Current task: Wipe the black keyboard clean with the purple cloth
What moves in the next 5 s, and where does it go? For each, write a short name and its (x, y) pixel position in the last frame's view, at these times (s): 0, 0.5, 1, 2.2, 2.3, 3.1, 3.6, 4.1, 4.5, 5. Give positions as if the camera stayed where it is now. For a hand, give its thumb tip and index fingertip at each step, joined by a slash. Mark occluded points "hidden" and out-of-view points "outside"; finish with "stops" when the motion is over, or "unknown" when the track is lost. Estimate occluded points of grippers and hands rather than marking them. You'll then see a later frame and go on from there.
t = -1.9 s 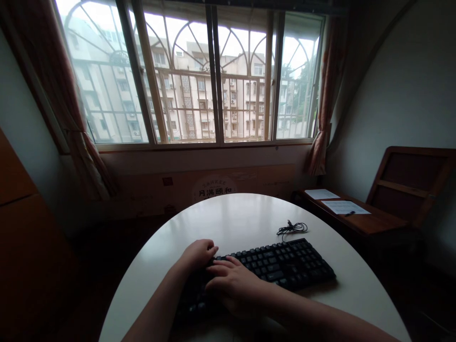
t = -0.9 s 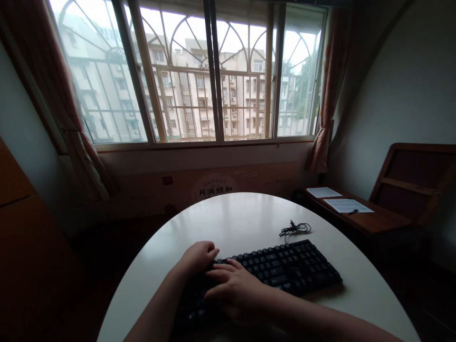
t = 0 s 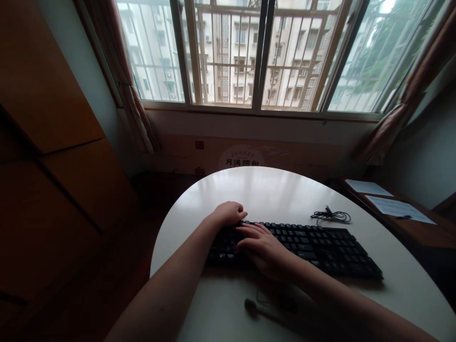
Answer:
small purple cloth: (241, 250) (247, 244) (264, 236) (238, 244) (241, 243) (237, 245) (242, 244) (246, 247) (241, 247) (240, 248)
right hand: (247, 251)/(236, 251) (253, 245)/(243, 248) (262, 238)/(257, 236) (241, 256)/(239, 258) (242, 256)/(241, 258) (235, 263)/(239, 258) (238, 260)/(244, 257) (249, 257)/(248, 262) (242, 260)/(243, 265) (243, 266)/(247, 266)

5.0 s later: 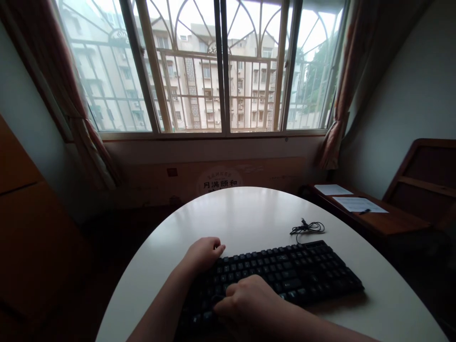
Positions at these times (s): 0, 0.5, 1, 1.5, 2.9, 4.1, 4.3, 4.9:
small purple cloth: (222, 300) (218, 297) (218, 296) (223, 301) (223, 302) (229, 301) (230, 292) (226, 296)
right hand: (227, 328)/(232, 325) (218, 322)/(224, 317) (221, 321)/(226, 319) (232, 323)/(233, 328) (241, 332)/(221, 315) (240, 329)/(230, 321) (240, 311)/(228, 305) (232, 303)/(228, 305)

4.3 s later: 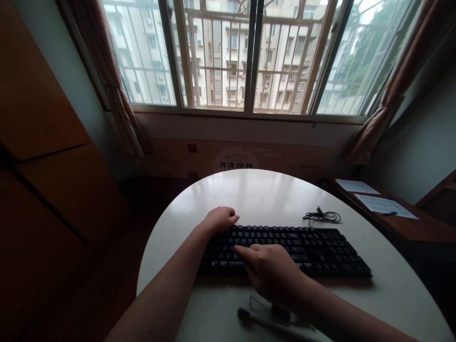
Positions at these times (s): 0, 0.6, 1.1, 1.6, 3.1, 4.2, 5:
right hand: (249, 263)/(239, 258) (242, 258)/(238, 259) (243, 260)/(242, 263) (244, 265)/(244, 264) (242, 266)/(243, 261) (240, 261)/(239, 261) (250, 247)/(239, 247)

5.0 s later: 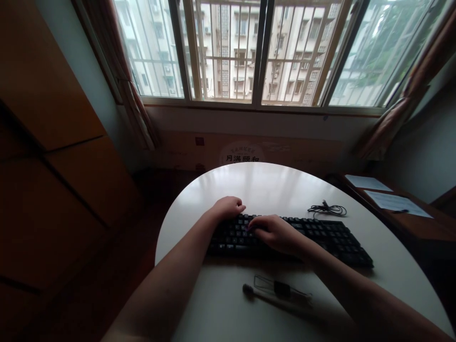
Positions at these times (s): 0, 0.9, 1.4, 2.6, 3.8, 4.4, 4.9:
small purple cloth: (252, 231) (251, 241) (251, 238) (248, 236) stops
right hand: (255, 233)/(244, 232) (256, 243)/(246, 246) (256, 242)/(245, 244) (252, 242)/(243, 238) stops

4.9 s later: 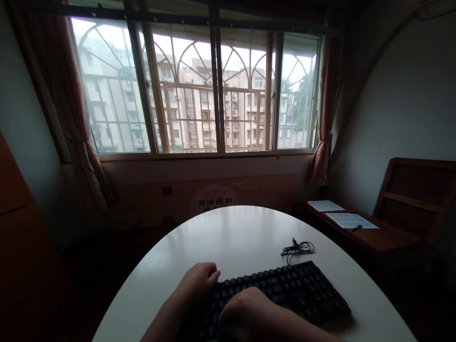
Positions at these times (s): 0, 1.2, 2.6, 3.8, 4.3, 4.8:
small purple cloth: (223, 323) (226, 325) (229, 328) (225, 325) (237, 316) (237, 328)
right hand: (230, 331)/(218, 334) (231, 332)/(218, 336) (235, 331)/(232, 341) (232, 332)/(229, 340) (240, 321)/(236, 326) (242, 337)/outside

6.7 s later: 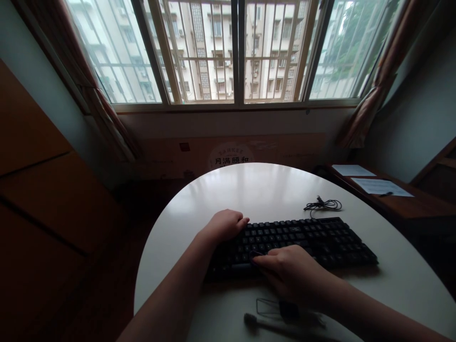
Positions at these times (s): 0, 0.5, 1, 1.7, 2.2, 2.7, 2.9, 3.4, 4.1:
small purple cloth: (258, 255) (257, 255) (264, 243) (262, 246) (256, 243) stops
right hand: (263, 268)/(254, 268) (261, 267)/(259, 274) (269, 254)/(261, 252) (265, 262)/(256, 258) (260, 260)/(252, 258) (257, 255)/(250, 258) stops

